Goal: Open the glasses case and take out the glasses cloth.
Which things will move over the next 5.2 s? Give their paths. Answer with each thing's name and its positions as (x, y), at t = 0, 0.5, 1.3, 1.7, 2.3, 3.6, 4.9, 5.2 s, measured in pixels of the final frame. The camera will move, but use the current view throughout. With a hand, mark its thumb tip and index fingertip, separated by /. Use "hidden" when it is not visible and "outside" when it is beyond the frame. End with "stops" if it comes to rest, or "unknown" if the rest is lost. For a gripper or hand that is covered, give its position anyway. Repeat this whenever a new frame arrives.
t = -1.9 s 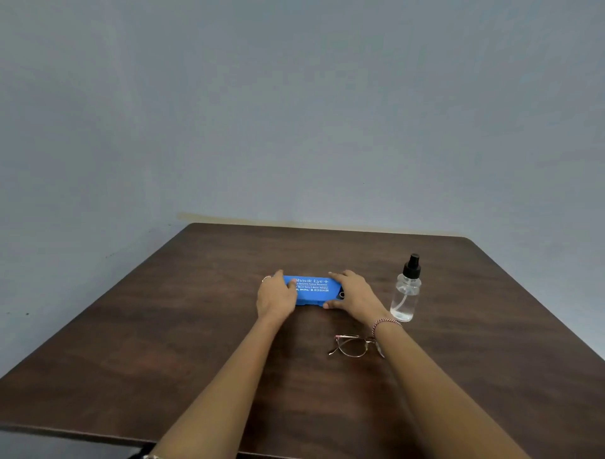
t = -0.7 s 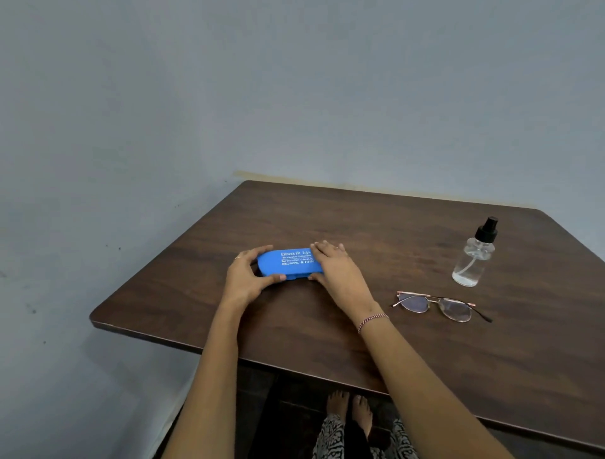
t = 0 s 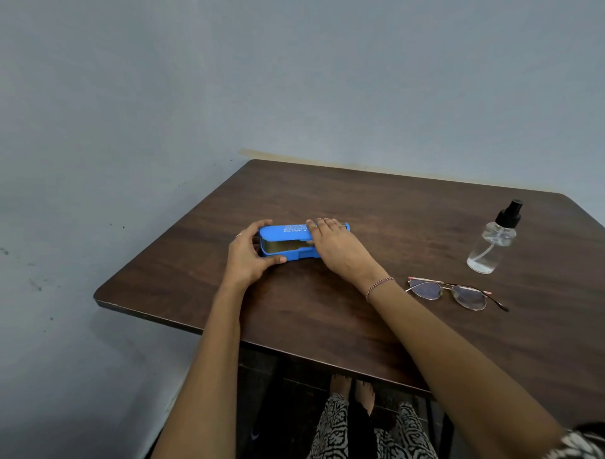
blue glasses case: (302, 242) (306, 239) (309, 237) (309, 237) (309, 237) (319, 238) (311, 236) (311, 236)
yellow glasses cloth: hidden (306, 245) (306, 245) (314, 243) (315, 241) (331, 225) (358, 265) (348, 269)
left hand: (286, 260)/(271, 222) (287, 262)/(245, 203) (277, 234)/(271, 233) (271, 240)/(279, 238) (273, 237)/(283, 236) (299, 233)/(297, 232) (344, 252)/(347, 253) (344, 272)/(344, 253)
right hand: (315, 237)/(309, 213) (308, 204)/(322, 214) (335, 222)/(342, 222) (359, 244)/(345, 236) (356, 236)/(346, 229) (362, 208)/(363, 211) (362, 260)/(367, 244) (352, 269)/(348, 251)

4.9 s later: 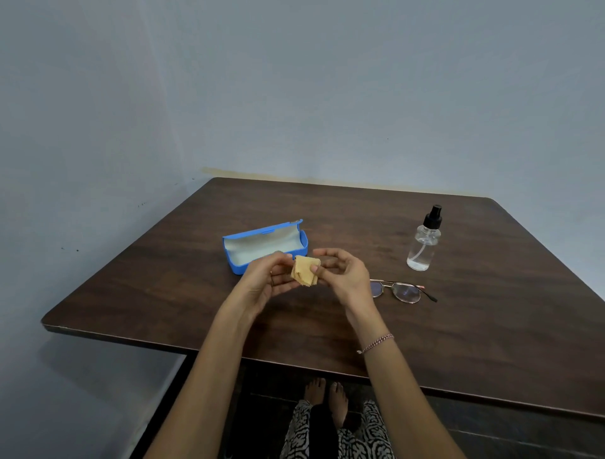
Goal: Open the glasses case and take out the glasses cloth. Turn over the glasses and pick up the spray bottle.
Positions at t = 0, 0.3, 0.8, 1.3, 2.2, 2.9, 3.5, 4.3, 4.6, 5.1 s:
yellow glasses cloth: (305, 271) (298, 275) (294, 288) stops
metal-framed glasses: (391, 290) (391, 290) (391, 290) (391, 290) (388, 291) (389, 290) (392, 288) (392, 285) (390, 283) (375, 279)
left hand: (294, 260)/(295, 261) (295, 278)/(294, 261) (290, 282)/(285, 266) (369, 264)/(370, 261) (362, 279)/(367, 275) (363, 276)/(371, 274) (368, 275)/(372, 273) (357, 267)/(359, 260) (354, 266)/(356, 259) (340, 265)/(339, 266)
right hand: (310, 266)/(314, 251) (303, 276)/(298, 259) (305, 284)/(303, 268) (396, 265)/(392, 257) (420, 290)/(413, 283) (422, 290)/(415, 287) (422, 292)/(418, 289) (419, 282)/(418, 279) (429, 272)/(430, 269) (406, 269)/(405, 267)

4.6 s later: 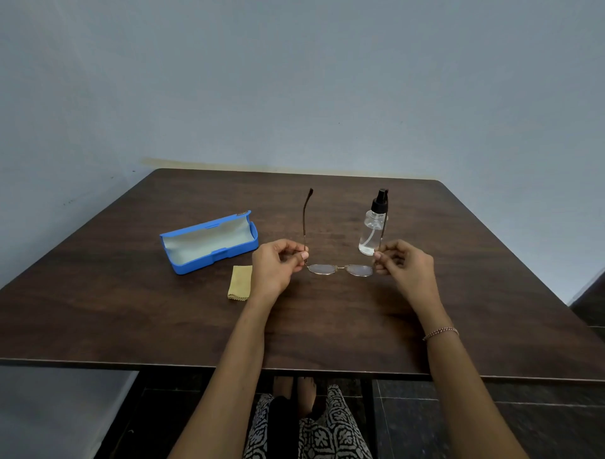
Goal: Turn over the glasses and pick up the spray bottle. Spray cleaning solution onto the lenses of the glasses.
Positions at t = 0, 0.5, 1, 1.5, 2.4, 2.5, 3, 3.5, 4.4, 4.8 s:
metal-framed glasses: (340, 269) (326, 266) (322, 262) (319, 263) (319, 263) (319, 263) (319, 263) (328, 264) (347, 219) (351, 215)
clear spray bottle with black nozzle: (374, 224) (374, 224) (374, 224) (374, 224) (398, 220) (397, 221) (406, 225) (407, 227) (379, 242) (373, 242)
left hand: (304, 254)/(305, 248) (291, 255)/(290, 256) (288, 256)/(285, 262) (360, 221)/(350, 191) (393, 221)/(390, 200) (397, 226)/(387, 202) (293, 239)/(276, 239) (303, 259)/(290, 260) (326, 209)/(325, 208) (330, 205)/(330, 205)
right hand: (378, 255)/(378, 252) (357, 253)/(357, 252) (353, 253)/(353, 258) (394, 210)/(399, 191) (392, 214)/(420, 180) (392, 213)/(418, 180) (405, 208)/(426, 178) (404, 209)/(423, 181) (360, 230)/(371, 194) (358, 234)/(363, 202)

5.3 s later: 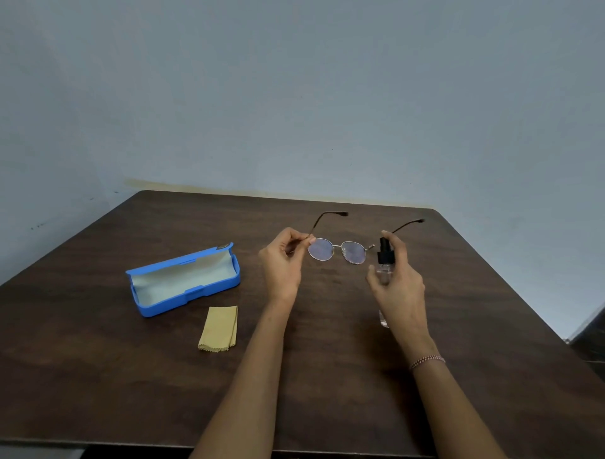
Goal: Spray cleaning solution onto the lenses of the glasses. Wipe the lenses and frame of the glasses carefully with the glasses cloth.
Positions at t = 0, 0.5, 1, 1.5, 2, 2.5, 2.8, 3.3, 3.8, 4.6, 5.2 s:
yellow glasses cloth: (218, 328) (218, 328) (218, 328) (218, 328) (218, 328) (218, 328) (218, 328) (218, 328) (222, 327) (280, 255) (298, 254)
metal-framed glasses: (337, 248) (337, 251) (341, 244) (347, 252) (346, 260) (338, 259) (307, 251) (248, 246) (227, 246) (297, 246) (314, 259)
clear spray bottle with black nozzle: (388, 283) (390, 283) (370, 282) (401, 278) (414, 273) (401, 272) stops
left hand: (311, 238)/(311, 238) (307, 238)/(305, 239) (315, 257)/(316, 260) (318, 261)/(321, 264) (318, 261)/(317, 263) (306, 255)/(304, 258) (273, 245)/(271, 248) (209, 236)/(205, 244) (187, 240)/(184, 247) (268, 232)/(264, 236) (285, 246)/(283, 247)
right hand: (372, 267)/(383, 232) (374, 266)/(386, 235) (354, 271)/(358, 236) (387, 260)/(400, 231) (397, 253)/(432, 230) (382, 261)/(415, 229) (395, 258)/(430, 224) (258, 292)/(254, 285) (214, 333)/(217, 306) (280, 248)/(278, 246) (297, 251)/(294, 243)

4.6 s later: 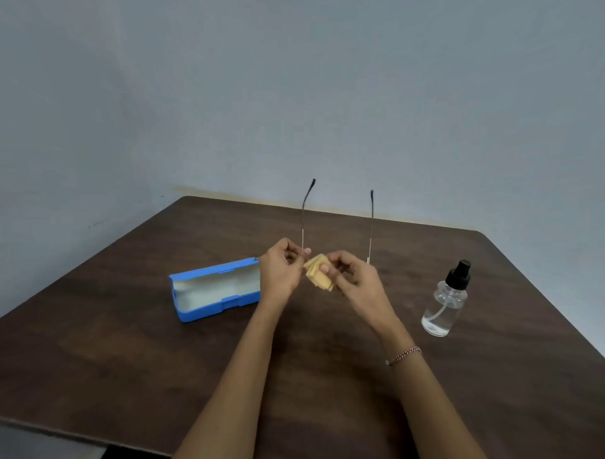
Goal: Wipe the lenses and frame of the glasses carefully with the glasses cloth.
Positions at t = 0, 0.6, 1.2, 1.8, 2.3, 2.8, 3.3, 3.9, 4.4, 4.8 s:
yellow glasses cloth: (320, 273) (336, 273) (331, 265) (342, 256) (330, 243) (336, 247) (325, 247) (333, 245) (342, 245) (328, 250)
metal-framed glasses: (337, 264) (353, 279) (347, 269) (354, 255) (350, 243) (350, 249) (344, 244) (341, 245) (344, 242) (340, 248)
left hand: (306, 248)/(302, 251) (324, 263)/(321, 264) (324, 254)/(321, 254) (331, 249)/(344, 244) (333, 252)/(342, 233) (341, 262)/(349, 239) (337, 259)/(344, 236) (331, 255)/(339, 233) (336, 259)/(343, 236) (332, 258)/(339, 239)
right hand: (320, 266)/(318, 264) (335, 270)/(333, 261) (336, 270)/(330, 259) (346, 266)/(343, 253) (340, 256)/(334, 238) (352, 263)/(336, 232) (336, 257)/(329, 236) (341, 257)/(337, 237) (343, 252)/(342, 234) (335, 256)/(330, 238)

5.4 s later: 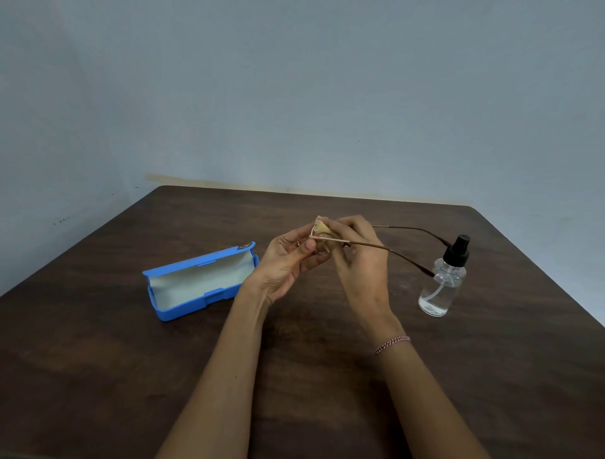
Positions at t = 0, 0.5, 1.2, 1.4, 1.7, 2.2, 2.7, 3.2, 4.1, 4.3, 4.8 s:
yellow glasses cloth: (323, 229) (314, 230) (319, 240) (315, 240) (315, 241) (318, 246) (321, 247) (328, 233) (336, 240) (334, 244) (319, 233)
metal-framed glasses: (332, 231) (323, 225) (320, 226) (319, 225) (318, 224) (316, 222) (321, 224) (329, 227) (333, 228) (329, 226) (328, 231)
left hand: (322, 244)/(330, 224) (321, 241)/(323, 221) (317, 242)/(318, 222) (314, 238)/(316, 221) (310, 236)/(313, 217) (310, 235)/(314, 213) (316, 239)/(319, 217) (320, 247)/(325, 225) (325, 247)/(328, 224) (320, 246)/(323, 223) (322, 245)/(330, 228)
right hand: (328, 239)/(322, 215) (318, 239)/(318, 224) (322, 241)/(316, 229) (319, 243)/(311, 227) (321, 245)/(309, 228) (328, 244)/(318, 230) (328, 244)/(319, 233) (328, 239)/(328, 224) (337, 237)/(335, 227) (334, 239)/(330, 233) (330, 242)/(317, 221)

